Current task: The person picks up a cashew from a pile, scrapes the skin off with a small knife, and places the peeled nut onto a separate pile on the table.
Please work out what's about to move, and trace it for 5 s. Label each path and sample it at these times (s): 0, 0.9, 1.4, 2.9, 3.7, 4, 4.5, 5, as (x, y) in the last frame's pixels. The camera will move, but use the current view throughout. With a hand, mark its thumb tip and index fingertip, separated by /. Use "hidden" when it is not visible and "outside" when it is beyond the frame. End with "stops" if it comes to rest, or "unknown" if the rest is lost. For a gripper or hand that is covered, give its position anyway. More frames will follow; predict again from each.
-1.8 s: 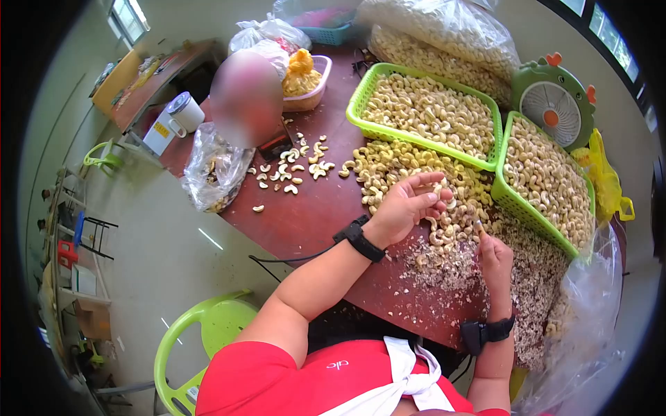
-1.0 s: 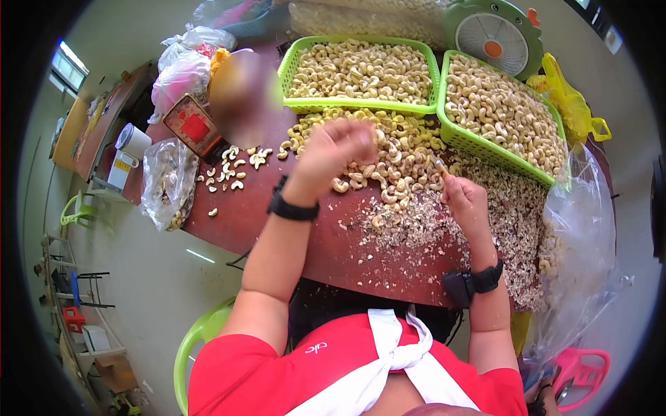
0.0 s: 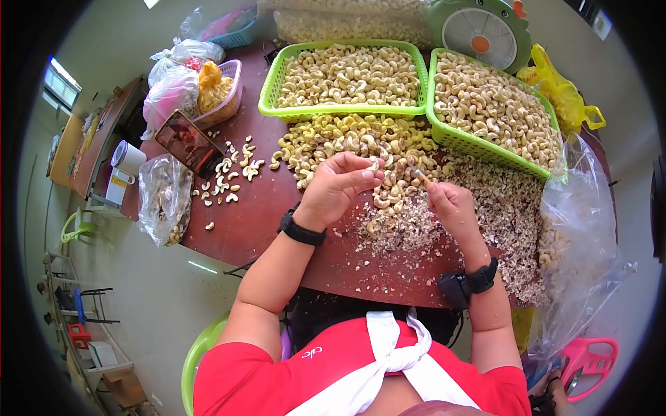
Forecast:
small knife: (420, 177) (397, 198) (396, 197) (398, 198) (407, 188) (403, 191) (399, 196) (400, 200)
cashew nut: (374, 164) (387, 189) (387, 188) (387, 189) (394, 187) (392, 181) (386, 188) (388, 189)
left hand: (368, 173)/(369, 162) (384, 197)/(394, 177) (388, 197)/(393, 178) (391, 200)/(392, 182) (386, 181)/(387, 179) (386, 187)/(392, 167) (384, 196)/(392, 174) (384, 199)/(394, 177)
right hand: (429, 185)/(433, 207) (407, 203)/(418, 219) (409, 204)/(419, 223) (410, 204)/(423, 225) (418, 197)/(428, 219) (417, 200)/(427, 221) (411, 204)/(422, 224) (411, 206)/(421, 225)

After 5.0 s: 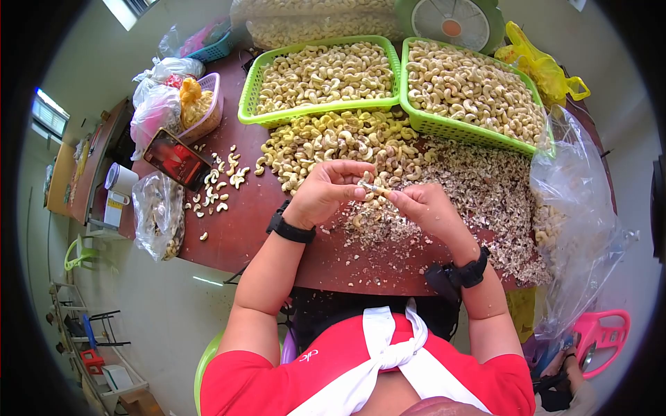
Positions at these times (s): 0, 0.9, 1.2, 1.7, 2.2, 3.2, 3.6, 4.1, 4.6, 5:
small knife: (380, 190) (403, 171) (419, 160) (405, 166) (393, 172) (392, 173) (391, 173) (401, 165) (402, 166) (399, 170)
left hand: (362, 191)/(371, 169) (350, 167)/(349, 162) (411, 198)/(412, 188) (386, 175)/(384, 153) (377, 169)/(368, 145) (377, 168)/(363, 150) (379, 170)/(363, 151) (367, 157)/(374, 157) (370, 161)/(377, 152) (376, 173)/(376, 146)
right hand: (390, 196)/(404, 214) (411, 178)/(424, 203) (428, 165)/(432, 191) (416, 172)/(426, 197) (404, 180)/(419, 199) (404, 182)/(415, 199) (404, 182)/(417, 202) (414, 173)/(424, 197) stops

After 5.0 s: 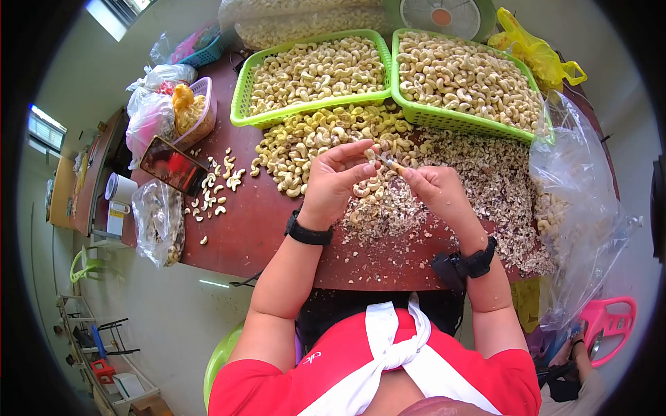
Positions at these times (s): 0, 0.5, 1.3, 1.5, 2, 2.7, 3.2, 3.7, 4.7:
small knife: (392, 164) (388, 171) (385, 173) (383, 175) (400, 162) (401, 170) (400, 169) (386, 176) (381, 179)
cashew nut: (370, 156) (371, 158) (370, 162) (370, 166) (344, 116) hidden hidden hidden hidden
cashew nut: hidden hidden hidden hidden hidden hidden hidden (359, 162) (368, 176)
left hand: (369, 168)/(368, 141) (368, 171)/(370, 142) (368, 172)/(374, 152) (368, 172)/(377, 157) (346, 119)/(346, 118) (358, 202)/(364, 194) (353, 158)/(360, 146) (356, 171)/(365, 146) (360, 178)/(369, 167)
right hand: (405, 171)/(418, 194) (401, 177)/(417, 199) (397, 180)/(416, 200) (396, 182)/(415, 199) (412, 169)/(425, 192) (409, 172)/(423, 193) (406, 171)/(421, 193) (396, 180)/(414, 200) (391, 184)/(409, 202)

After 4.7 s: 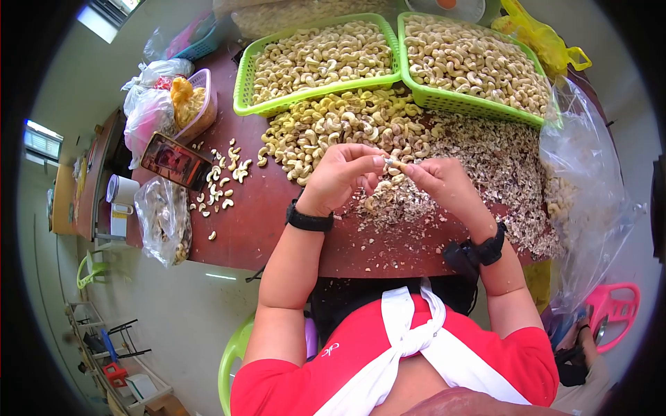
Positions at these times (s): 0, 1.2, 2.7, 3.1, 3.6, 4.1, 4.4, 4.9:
left hand: (377, 163)/(384, 152) (383, 169)/(386, 137) (383, 170)/(386, 144) (383, 171)/(384, 157) (384, 172)/(386, 143) (380, 170)/(381, 158) (382, 171)/(382, 151) (384, 170)/(384, 157)

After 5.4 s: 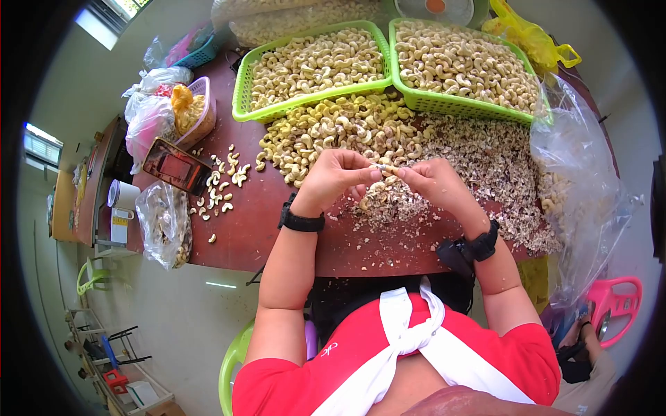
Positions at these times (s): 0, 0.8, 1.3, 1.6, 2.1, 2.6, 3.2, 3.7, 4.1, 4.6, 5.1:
cashew nut: (375, 167) (376, 166) (372, 168) (373, 166) (368, 160) (376, 160) (375, 161) (376, 164) (376, 165) (374, 165) (378, 154)
left hand: (375, 179)/(374, 171) (374, 179)/(372, 173) (371, 176)/(371, 167) (375, 174)/(374, 164) (371, 169)/(371, 148) (375, 168)/(372, 148) (379, 171)/(375, 157) (379, 176)/(377, 156) (378, 174)/(379, 162) (382, 177)/(376, 162) (374, 165)/(378, 143)

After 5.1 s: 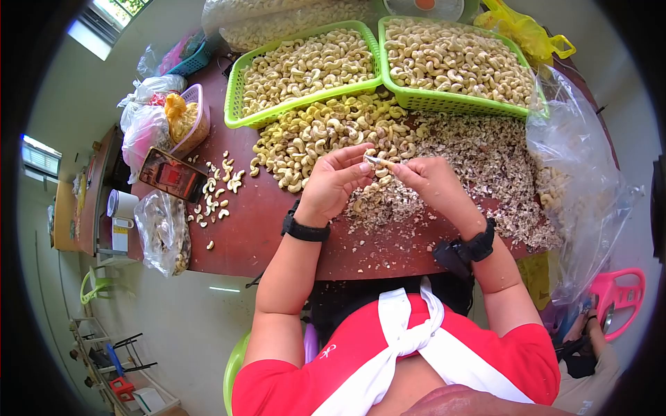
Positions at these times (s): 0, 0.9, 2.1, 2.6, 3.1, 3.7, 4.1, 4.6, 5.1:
left hand: (365, 167)/(369, 145) (361, 157)/(365, 140) (360, 157)/(360, 143) (364, 161)/(360, 150) (357, 157)/(356, 145) (363, 161)/(359, 154) (364, 160)/(357, 151) (359, 156)/(362, 142) (358, 159)/(363, 152)

